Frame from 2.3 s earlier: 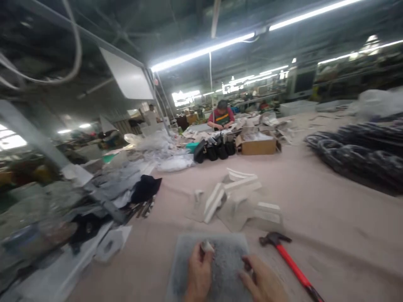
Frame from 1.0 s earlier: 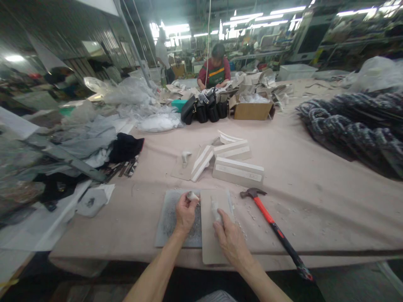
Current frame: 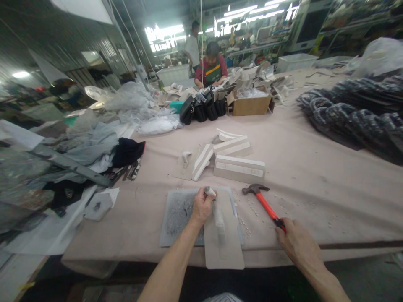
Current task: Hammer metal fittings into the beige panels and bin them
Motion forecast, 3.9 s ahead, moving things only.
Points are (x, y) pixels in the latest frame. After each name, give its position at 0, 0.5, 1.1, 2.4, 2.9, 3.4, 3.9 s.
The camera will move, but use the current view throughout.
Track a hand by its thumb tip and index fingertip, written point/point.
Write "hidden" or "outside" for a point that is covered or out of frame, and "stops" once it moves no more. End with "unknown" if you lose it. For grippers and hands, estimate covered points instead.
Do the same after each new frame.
cylindrical metal punch: (209, 193) (214, 195) (215, 195) (192, 194) (189, 200) (178, 199) (197, 193)
red-handled claw hammer: (275, 217) (264, 211) (260, 203) (270, 222) stops
beige panel with strap handle: (222, 228) (222, 228) (222, 229) (214, 208) (215, 217) (215, 226) (220, 229)
left hand: (213, 194)/(213, 192) (215, 198)/(218, 195) (216, 200)/(219, 195) (200, 194)/(197, 191) (197, 201)/(194, 198) (185, 198)/(183, 196) (204, 195)/(201, 191)
right hand: (279, 226)/(281, 226) (259, 212)/(263, 222) (256, 204)/(258, 212) (213, 201)/(212, 189) unknown

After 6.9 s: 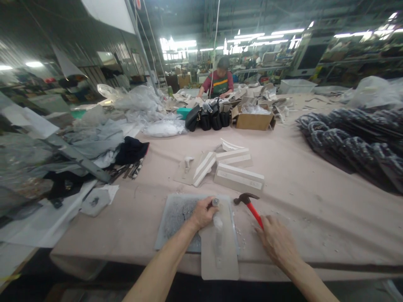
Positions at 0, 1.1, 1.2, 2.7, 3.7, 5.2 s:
cylindrical metal punch: (215, 204) (190, 201) (188, 200) (184, 204) (204, 201) (207, 207)
red-handled claw hammer: (261, 224) hidden hidden (267, 229) (266, 225) (248, 219)
beige panel with strap handle: (219, 238) outside outside hidden hidden hidden
beige panel with strap handle: (239, 180) hidden hidden (216, 239) (213, 241) (212, 243)
right hand: (255, 225)/(257, 222) outside/(78, 294) (97, 297)/(109, 274) (228, 223)/(215, 218) (266, 227)/(267, 221) (248, 222)/(250, 229)

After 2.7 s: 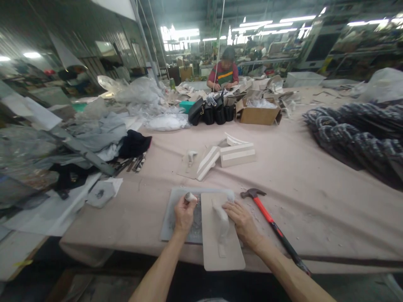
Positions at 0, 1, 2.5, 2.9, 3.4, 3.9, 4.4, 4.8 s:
cylindrical metal punch: (190, 198) (209, 195) (212, 201) (212, 199) (195, 184) (212, 198) (214, 199) (216, 200)
red-handled claw hammer: (273, 224) (271, 220) (254, 214) (270, 228) (270, 228) (270, 228) (268, 224) (262, 226)
beige panel with strap handle: (221, 232) (219, 234) (217, 236) (220, 236) (228, 240) (221, 240) stops
left hand: (196, 198)/(195, 196) (214, 198)/(215, 197) (215, 205)/(217, 200) (220, 205)/(217, 199) (202, 186)/(198, 181) (218, 201)/(217, 198) (219, 203)/(219, 200) (220, 204)/(221, 201)
right hand: (233, 217)/(220, 212) (270, 221)/(272, 215) (253, 216)/(256, 223) (236, 232)/(221, 223) (223, 221)/(223, 209) (217, 229)/(216, 216) (266, 225)/(269, 225) (254, 222)/(257, 226)

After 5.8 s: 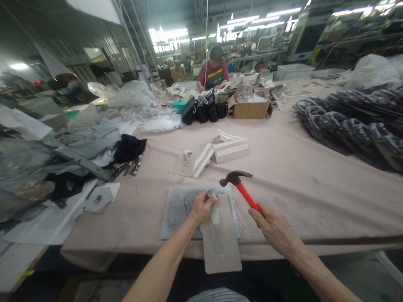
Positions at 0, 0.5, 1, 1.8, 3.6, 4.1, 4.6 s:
cylindrical metal punch: (211, 195) (214, 197) (214, 199) (206, 193) hidden (179, 202) (180, 198)
red-handled claw hammer: (258, 210) (248, 203) (246, 210) (261, 206) stops
beige panel with strap handle: (221, 234) (220, 234) (220, 235) hidden outside hidden hidden
right hand: (251, 209)/(257, 217) (242, 206)/(249, 215) (249, 206)/(252, 215) unknown

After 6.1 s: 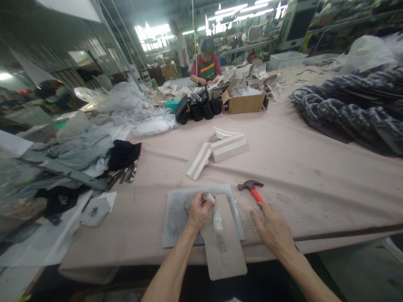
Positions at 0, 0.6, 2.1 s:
red-handled claw hammer: (261, 204) (266, 216) hidden
right hand: (254, 210)/(256, 206) (257, 211)/(261, 218) unknown

